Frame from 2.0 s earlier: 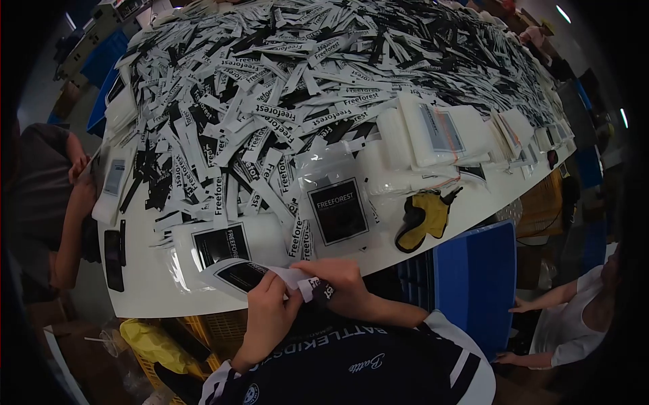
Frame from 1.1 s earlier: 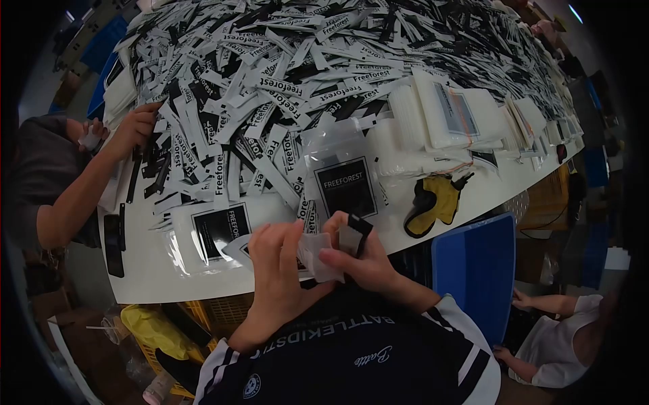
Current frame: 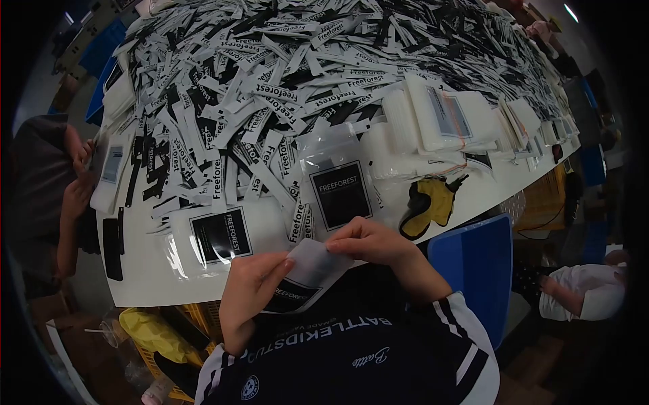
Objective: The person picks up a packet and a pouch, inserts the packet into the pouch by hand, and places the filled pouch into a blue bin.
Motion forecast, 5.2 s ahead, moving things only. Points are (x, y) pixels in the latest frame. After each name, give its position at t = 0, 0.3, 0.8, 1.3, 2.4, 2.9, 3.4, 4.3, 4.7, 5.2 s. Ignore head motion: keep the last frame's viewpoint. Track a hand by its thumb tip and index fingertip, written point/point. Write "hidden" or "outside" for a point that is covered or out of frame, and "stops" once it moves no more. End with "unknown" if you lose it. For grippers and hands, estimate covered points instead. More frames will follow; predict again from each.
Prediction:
clear pouch with black label: (302, 277) (304, 278) (310, 281) (310, 275) (327, 202) (452, 250) (432, 252) stops
clear pouch with black label: (339, 187) (339, 187) (339, 187) (339, 187) (339, 187) (484, 256) (448, 255) stops
blue plastic bin: (472, 273) (472, 273) (472, 273) (472, 273) (472, 273) (472, 273) (465, 297) (462, 274) (463, 278) (465, 279)
left hand: (291, 262)/(293, 255) (290, 263)/(292, 258) (301, 264)/(301, 259) (310, 262)/(300, 260) (361, 334)/(386, 314) (385, 308)/(394, 293) (414, 277)/(435, 272) (409, 254)/(418, 251) (410, 256)/(420, 252) (411, 265)/(420, 262)
right hand: (331, 248)/(317, 254) (330, 260)/(318, 258) (334, 265)/(322, 261) (322, 267)/(319, 263) (382, 186)/(381, 184) (474, 273)/(479, 284) (435, 375)/(442, 388) (448, 358)/(449, 364) (440, 362)/(442, 370) (441, 365)/(442, 373)

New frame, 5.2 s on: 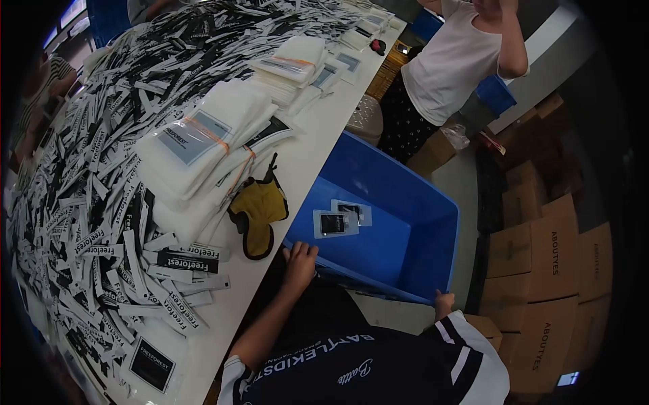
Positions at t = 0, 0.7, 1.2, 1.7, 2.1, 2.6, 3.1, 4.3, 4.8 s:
blue plastic bin: (377, 221) (374, 224) (374, 224) (336, 237) stops
clear pouch with black label: (154, 363) (154, 363) (154, 363) (154, 363) (155, 368) (156, 339) (164, 374) (168, 365) (173, 376)
black and white stick packets: hidden hidden hidden hidden (167, 264) (168, 235) (252, 272) (206, 364) (200, 358)
left hand: (309, 260)/(313, 251) (313, 264)/(315, 255) (300, 271)/(300, 255) (227, 350)/(221, 339) (190, 357)/(164, 351) (171, 361)/(163, 358) (168, 386)/(155, 379) (190, 347)/(186, 348) (195, 375)/(153, 390)
right hand: (436, 292)/(445, 295) (438, 291)/(447, 294) (441, 292)/(453, 291) (339, 184)/(333, 174) (175, 278)/(167, 258) (155, 226)/(150, 228) (228, 269)/(231, 273) (201, 356)/(167, 345) (193, 368)/(179, 360)

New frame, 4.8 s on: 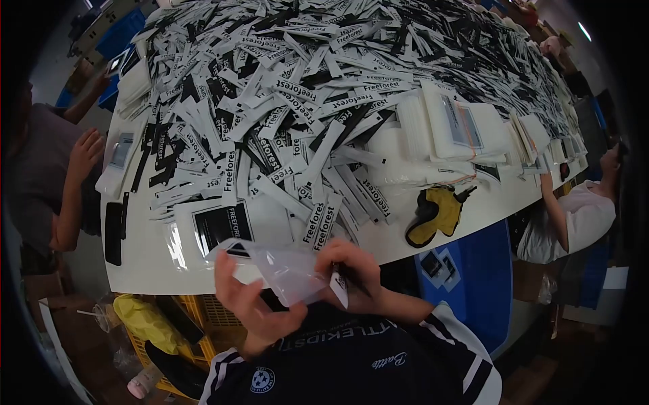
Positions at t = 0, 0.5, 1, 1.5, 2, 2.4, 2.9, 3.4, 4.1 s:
clear pouch with black label: (274, 268) (333, 262) (308, 281) (308, 288) (317, 282) hidden hidden hidden hidden
black and white stick packets: (342, 282) (390, 244) hidden hidden hidden hidden hidden hidden hidden
clear pouch with black label: (223, 228) (223, 228) (223, 228) (223, 228) (223, 228) (223, 228) (244, 208) (238, 204) (254, 267)
black and white stick packets: hidden hidden hidden hidden hidden hidden (316, 135) (357, 116) (400, 247)
left hand: (303, 287)/(259, 271) (347, 285)/(316, 230) (292, 263)/(291, 262) (306, 274)/(299, 272) (314, 276)/(302, 276) (275, 251)/(259, 238) (248, 243)/(242, 231) (235, 237)/(234, 239) (289, 265)/(290, 269)
right hand: (315, 283)/(317, 267) (390, 236)/(365, 230) (342, 251)/(331, 236) (319, 279)/(312, 275) (324, 280)/(316, 271) (433, 254)/(424, 233) (323, 133)/(316, 121) (340, 99)/(343, 93) (382, 236)/(383, 244)

